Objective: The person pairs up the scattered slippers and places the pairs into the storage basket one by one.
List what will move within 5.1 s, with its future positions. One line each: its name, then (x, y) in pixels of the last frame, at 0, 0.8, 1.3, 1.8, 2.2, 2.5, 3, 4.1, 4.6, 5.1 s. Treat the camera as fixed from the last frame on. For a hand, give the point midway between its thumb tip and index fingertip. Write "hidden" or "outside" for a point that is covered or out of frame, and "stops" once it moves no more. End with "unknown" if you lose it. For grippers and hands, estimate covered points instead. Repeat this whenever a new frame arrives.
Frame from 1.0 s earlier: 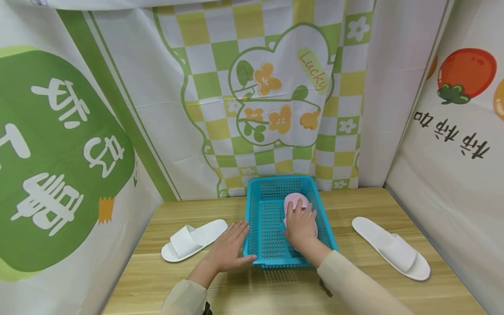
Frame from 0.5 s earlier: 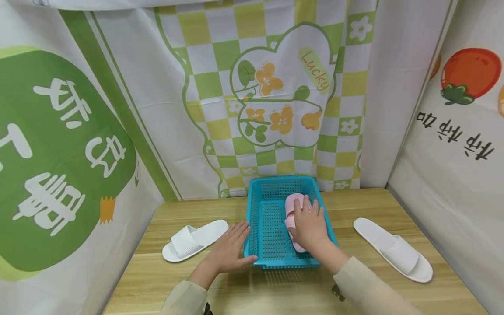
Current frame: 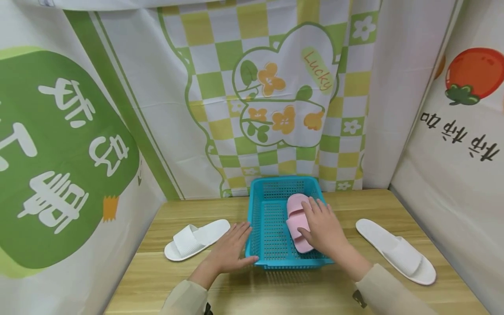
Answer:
left hand: (248, 239) (238, 234) (221, 230) (201, 228) (194, 230) (192, 231) (190, 234) (187, 238) stops
right hand: (293, 214) (320, 218) (342, 218) (370, 220) (383, 227) (389, 235) (388, 248) stops

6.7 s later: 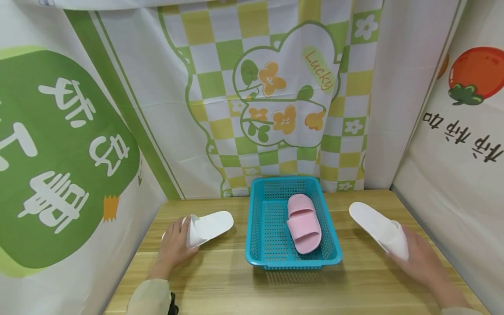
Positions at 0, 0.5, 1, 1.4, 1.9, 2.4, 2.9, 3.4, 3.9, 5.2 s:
white slipper: (200, 229) (206, 223) (212, 216) (219, 214) (226, 213) (234, 212) (244, 214) (252, 215) (258, 215) (259, 217)
white slipper: (387, 234) (380, 224) (369, 215) (361, 212) (352, 210) (343, 209) (333, 211) (325, 212) (318, 215) (304, 220)
left hand: (189, 229) (195, 223) (201, 217) (207, 215) (214, 214) (221, 214) (231, 215) (239, 215) (245, 215) (256, 219)
right hand: (384, 237) (379, 231) (370, 221) (364, 218) (355, 216) (347, 215) (340, 216) (332, 217) (325, 219) (309, 224)

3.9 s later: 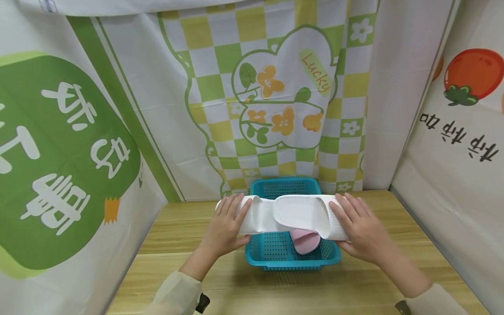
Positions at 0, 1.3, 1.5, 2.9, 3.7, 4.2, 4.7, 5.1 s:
white slipper: (257, 215) (259, 218) (259, 218) (265, 220) (268, 222) (271, 223) stops
white slipper: (317, 215) (302, 220) (301, 220) (295, 222) (292, 224) stops
left hand: (244, 216) (255, 220) (256, 220) (261, 222) (264, 224) (267, 226) stops
right hand: (323, 218) (307, 224) (305, 223) (298, 227) (291, 228) stops

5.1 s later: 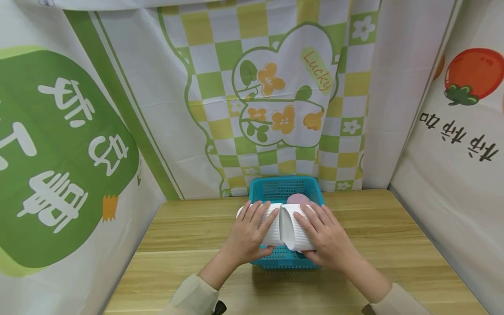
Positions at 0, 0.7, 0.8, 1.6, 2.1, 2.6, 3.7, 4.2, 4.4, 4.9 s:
white slipper: (273, 224) (272, 226) (272, 226) (273, 229) (274, 229) (273, 229) (275, 217) (278, 211) (281, 208) (283, 202)
white slipper: (293, 227) (293, 229) (293, 229) (292, 234) (292, 234) (291, 234) (294, 228) (297, 223) (299, 220) (302, 217)
left hand: (269, 226) (268, 228) (268, 228) (269, 230) (269, 230) (268, 230) (262, 226) (251, 227) (250, 229) (247, 235)
right hand: (290, 230) (290, 235) (291, 237) (292, 245) (292, 246) (291, 246) (292, 238) (295, 232) (297, 230) (296, 225)

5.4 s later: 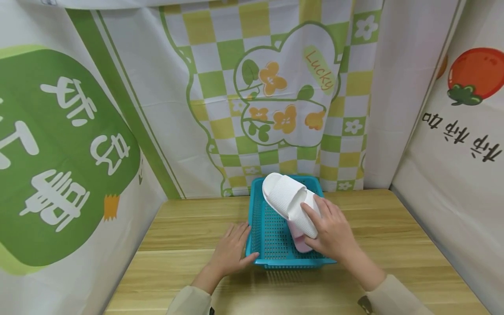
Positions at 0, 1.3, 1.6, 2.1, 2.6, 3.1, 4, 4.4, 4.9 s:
white slipper: (287, 196) (283, 190) (277, 191) (277, 196) (277, 200) (275, 202) (275, 208) stops
white slipper: (302, 214) (291, 210) (285, 210) (282, 209) (281, 213) (279, 216) (278, 221) stops
right hand: (296, 219) (280, 207) (273, 208) (268, 211) (264, 213) (261, 216) (258, 220) stops

